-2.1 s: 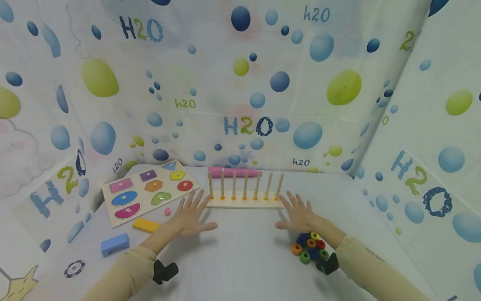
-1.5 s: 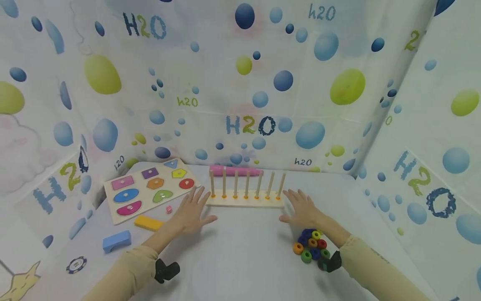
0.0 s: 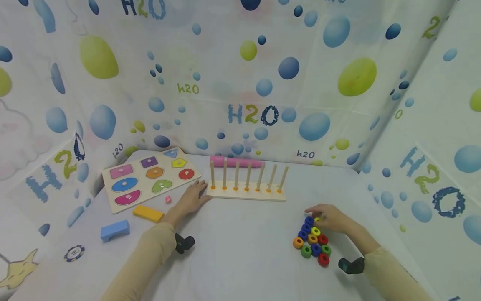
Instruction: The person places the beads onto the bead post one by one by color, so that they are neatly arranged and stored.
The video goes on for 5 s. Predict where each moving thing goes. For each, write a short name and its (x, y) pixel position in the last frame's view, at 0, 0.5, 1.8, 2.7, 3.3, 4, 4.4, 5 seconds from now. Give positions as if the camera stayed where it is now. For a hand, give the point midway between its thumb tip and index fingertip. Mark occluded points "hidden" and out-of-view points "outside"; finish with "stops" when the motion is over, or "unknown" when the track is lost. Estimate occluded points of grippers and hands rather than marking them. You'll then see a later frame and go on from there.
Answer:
blue wooden bead: (310, 221) (295, 186) (212, 163) (214, 185) stops
blue wooden bead: (307, 228) (307, 228) (307, 228) (307, 228) (306, 227) (268, 172) (229, 157) (212, 160)
right hand: (304, 219) (288, 188) (207, 162) (289, 198) (298, 225) (262, 172) (224, 156) (206, 159)

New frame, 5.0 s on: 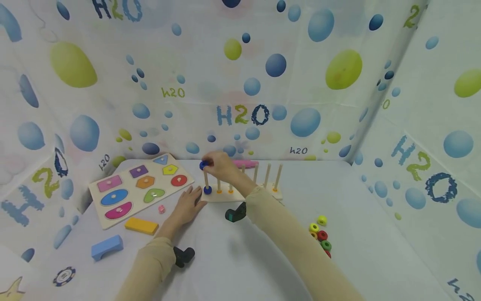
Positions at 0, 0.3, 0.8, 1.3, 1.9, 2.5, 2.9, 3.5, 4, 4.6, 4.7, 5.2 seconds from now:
blue wooden bead: (204, 165) (207, 186) stops
blue wooden bead: (302, 232) (302, 232) (302, 232) (302, 232) (301, 231) (284, 205) (253, 177) (206, 164) (205, 164) (207, 181) stops
right hand: (197, 165) (200, 163) (232, 173) (282, 207) (293, 231) (276, 204) (246, 175) (200, 160) (197, 162) (228, 174) (242, 181) (296, 216)

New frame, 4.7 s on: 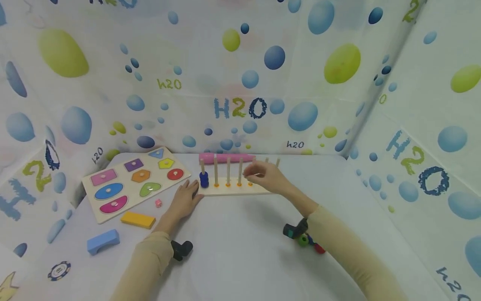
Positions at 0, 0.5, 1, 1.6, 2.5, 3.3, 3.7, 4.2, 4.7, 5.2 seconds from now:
blue wooden bead: (313, 240) (313, 240) (313, 240) (312, 241) (308, 241) (269, 188) (234, 161) (205, 158) (203, 171) (203, 171)
right hand: (240, 175) (294, 210) (305, 231) (304, 232) (297, 238) (260, 186) (225, 160) (196, 156) (193, 157) (222, 164)

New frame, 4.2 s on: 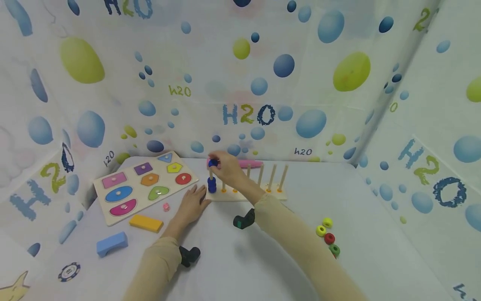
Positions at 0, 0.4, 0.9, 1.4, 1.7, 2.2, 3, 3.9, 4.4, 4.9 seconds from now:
blue wooden bead: (213, 163) (211, 176) stops
yellow wooden bead: (328, 222) (328, 222) (328, 222) (328, 222) (328, 222) (329, 225) (276, 182) (223, 162) (223, 189) (223, 189)
right hand: (205, 161) (201, 161) (230, 169) (290, 195) (311, 207) (320, 223) (270, 180) (215, 159) (230, 161) (281, 189)

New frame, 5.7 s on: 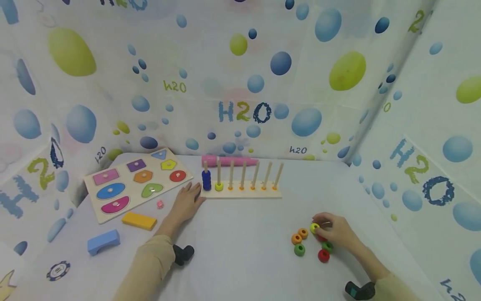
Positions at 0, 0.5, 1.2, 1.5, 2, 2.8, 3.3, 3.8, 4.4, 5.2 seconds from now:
yellow wooden bead: (315, 227) (311, 223) (268, 192) (246, 174) (222, 160) (219, 184) stops
orange wooden bead: (303, 233) (303, 233) (303, 233) (303, 233) (303, 233) (303, 233) (303, 233) (303, 233) (304, 236) (266, 187)
right hand: (306, 224) (305, 219) (261, 189) (240, 172) (215, 156) (228, 158) (267, 185) (285, 223) (294, 234) (257, 185)

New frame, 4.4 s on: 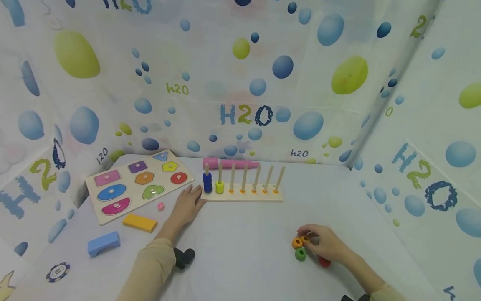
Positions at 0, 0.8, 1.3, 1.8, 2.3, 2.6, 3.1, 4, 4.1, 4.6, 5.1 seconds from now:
orange wooden bead: (305, 240) (267, 190) (238, 165) (234, 162) (231, 190) stops
orange wooden bead: (297, 243) (297, 243) (297, 243) (297, 243) (297, 243) (297, 243) (297, 243) (296, 243) (292, 240) (267, 191) (240, 162)
right hand: (295, 238) (258, 187) (231, 163) (225, 161) (235, 167) (255, 195) (282, 234) (284, 239) (281, 235) (258, 187) (231, 160)

